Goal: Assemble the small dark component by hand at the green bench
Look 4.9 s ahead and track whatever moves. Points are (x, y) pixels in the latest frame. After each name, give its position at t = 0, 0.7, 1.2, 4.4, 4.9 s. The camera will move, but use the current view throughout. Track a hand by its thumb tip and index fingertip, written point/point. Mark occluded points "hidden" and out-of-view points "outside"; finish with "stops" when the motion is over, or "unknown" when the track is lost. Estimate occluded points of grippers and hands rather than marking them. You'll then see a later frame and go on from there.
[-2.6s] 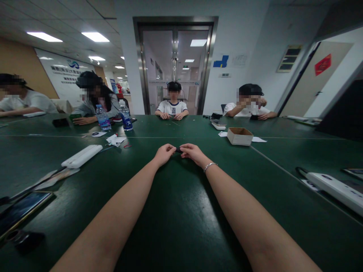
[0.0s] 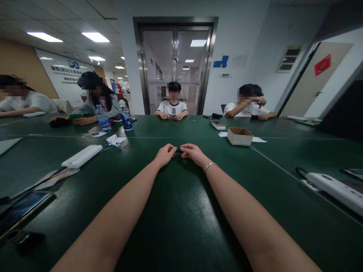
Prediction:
left hand: (177, 149)/(175, 150) (176, 149)/(176, 150) (176, 149)/(175, 151) (163, 159)/(165, 161) (173, 144)/(174, 148)
right hand: (181, 149)/(181, 147) (181, 149)/(180, 147) (181, 149)/(181, 147) (241, 137)/(238, 134) (171, 154)/(171, 148)

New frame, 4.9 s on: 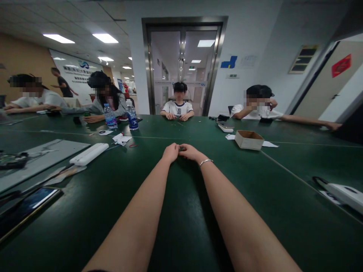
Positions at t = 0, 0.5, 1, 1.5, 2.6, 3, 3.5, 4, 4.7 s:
left hand: (178, 146)/(180, 150) (177, 149)/(180, 143) (177, 146)/(178, 142) (182, 148)/(181, 147) (177, 144)/(177, 151) (182, 146)/(180, 148) (179, 143)/(179, 150) (175, 140)/(175, 148) (182, 145)/(180, 152)
right hand: (176, 156)/(176, 150) (183, 152)/(182, 150) (183, 149)/(182, 149) (183, 149)/(185, 147) (183, 150)/(186, 146) (185, 146)/(188, 145) (183, 147)/(187, 143) (180, 145)/(184, 142) (183, 145)/(185, 145)

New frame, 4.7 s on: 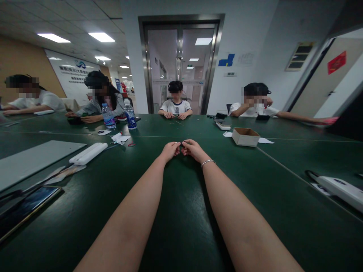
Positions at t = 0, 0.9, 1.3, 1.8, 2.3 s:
small dark component: (181, 146) (173, 140) (179, 142) stops
left hand: (180, 142)/(179, 149) (171, 136)/(170, 142) (178, 141)/(177, 142) (181, 143)/(179, 143) (181, 144)/(180, 142)
right hand: (181, 143)/(183, 143) (175, 144)/(171, 140) (178, 145)/(181, 141) (181, 145)/(183, 142) (182, 142)/(183, 144)

